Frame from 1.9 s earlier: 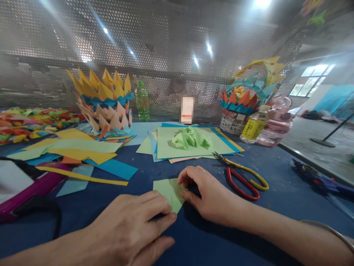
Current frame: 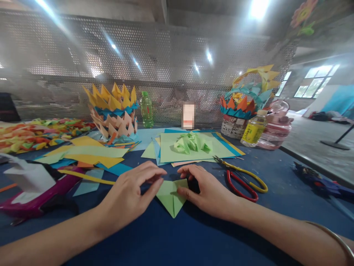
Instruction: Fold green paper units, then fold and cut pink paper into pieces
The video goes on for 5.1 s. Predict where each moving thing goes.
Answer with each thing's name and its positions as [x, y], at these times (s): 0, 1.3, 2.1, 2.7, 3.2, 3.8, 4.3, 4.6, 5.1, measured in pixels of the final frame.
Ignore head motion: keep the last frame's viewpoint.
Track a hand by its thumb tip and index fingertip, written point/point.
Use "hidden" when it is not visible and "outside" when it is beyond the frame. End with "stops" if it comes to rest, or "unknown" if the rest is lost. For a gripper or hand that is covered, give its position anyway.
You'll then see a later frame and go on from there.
left hand: [162, 181]/[168, 177] [162, 192]/[170, 186] [164, 178]/[166, 170] [164, 184]/[165, 180] [165, 205]/[167, 214] [159, 200]/[157, 210] [159, 200]/[161, 211] [158, 201]/[163, 215] [166, 198]/[164, 206]
right hand: [181, 190]/[179, 174] [186, 186]/[177, 186] [198, 190]/[175, 188] [181, 208]/[181, 213] [185, 209]/[178, 211] [204, 208]/[177, 200] [186, 205]/[174, 202] [184, 206]/[184, 216] [184, 210]/[186, 210]

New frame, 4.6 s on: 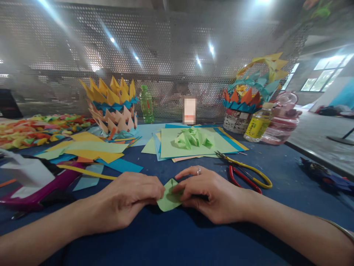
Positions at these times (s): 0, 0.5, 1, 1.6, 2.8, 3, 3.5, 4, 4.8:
left hand: [157, 197]/[162, 211] [166, 193]/[164, 201] [165, 190]/[161, 199] [166, 194]/[163, 200] [166, 194]/[165, 201] [165, 194]/[165, 200] [165, 196]/[165, 202] [166, 195]/[165, 201] [165, 194]/[166, 197]
right hand: [185, 202]/[184, 212] [184, 205]/[186, 205] [192, 237]/[175, 200] [178, 201]/[183, 203] [175, 202]/[180, 202] [175, 202]/[180, 202] [175, 203]/[180, 202] [174, 201]/[179, 201] [174, 201]/[175, 201]

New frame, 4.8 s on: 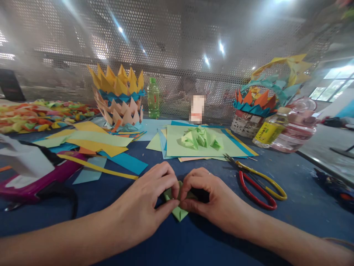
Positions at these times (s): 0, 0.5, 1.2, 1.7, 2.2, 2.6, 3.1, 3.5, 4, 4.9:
light green folded paper: [179, 202] [177, 201] [175, 200] [176, 200] [178, 201] [179, 199] [179, 200] [180, 200] [184, 203] [185, 194]
left hand: [172, 196]/[174, 200] [170, 194]/[169, 189] [159, 189]/[173, 187] [165, 241]/[181, 245] [165, 245]/[172, 256] [168, 244]/[177, 246] [169, 256]/[181, 253] [162, 256]/[181, 250] [163, 214]/[180, 231] [160, 200]/[183, 200]
right hand: [182, 204]/[183, 205] [180, 205]/[179, 209] [179, 206]/[179, 209] [180, 204]/[179, 207] [191, 197]/[179, 197] [186, 208]/[186, 195] [196, 198]/[187, 196] [184, 209]/[185, 196] [204, 191]/[175, 188] [191, 202]/[189, 202]

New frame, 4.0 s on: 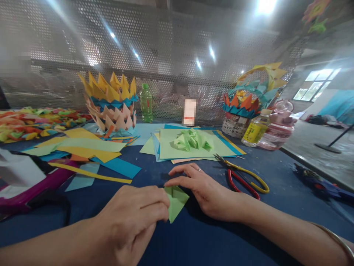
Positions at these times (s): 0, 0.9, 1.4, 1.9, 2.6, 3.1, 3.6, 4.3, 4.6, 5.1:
light green folded paper: [175, 202] [176, 194] [177, 196] [175, 194] [176, 191] [177, 192] [178, 191] [180, 192] [182, 191] [179, 197]
left hand: [154, 213]/[170, 227] [152, 201]/[174, 200] [148, 208]/[175, 210] [148, 206]/[170, 214] unknown
right hand: [195, 190]/[167, 189] [182, 201]/[180, 201] [189, 199]/[181, 200] [186, 199]/[177, 206] [188, 198]/[179, 206] [197, 202]/[188, 213] [198, 192]/[181, 196] [197, 187]/[184, 188] [197, 178]/[184, 181] [194, 196]/[180, 197]

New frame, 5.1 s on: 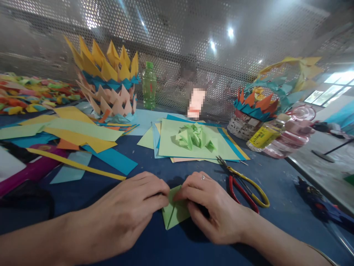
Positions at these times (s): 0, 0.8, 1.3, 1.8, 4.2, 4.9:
left hand: [151, 202]/[171, 208] [150, 218]/[170, 224] [149, 218]/[169, 225] [148, 220]/[172, 223] unknown
right hand: [192, 207]/[177, 205] [183, 217]/[176, 208] [185, 215]/[178, 210] [200, 211]/[183, 209] [197, 211]/[180, 227] [201, 211]/[190, 222]

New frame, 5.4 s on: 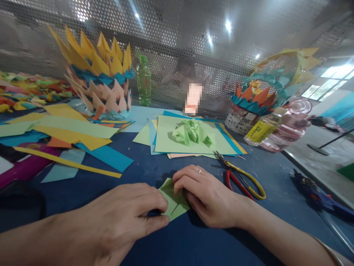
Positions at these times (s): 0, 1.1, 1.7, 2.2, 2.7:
light green folded paper: [174, 199] [172, 187] stops
right hand: [192, 194]/[176, 197] [187, 191]/[181, 202] [192, 193]/[183, 204] [193, 196]/[182, 207] [190, 195]/[186, 205]

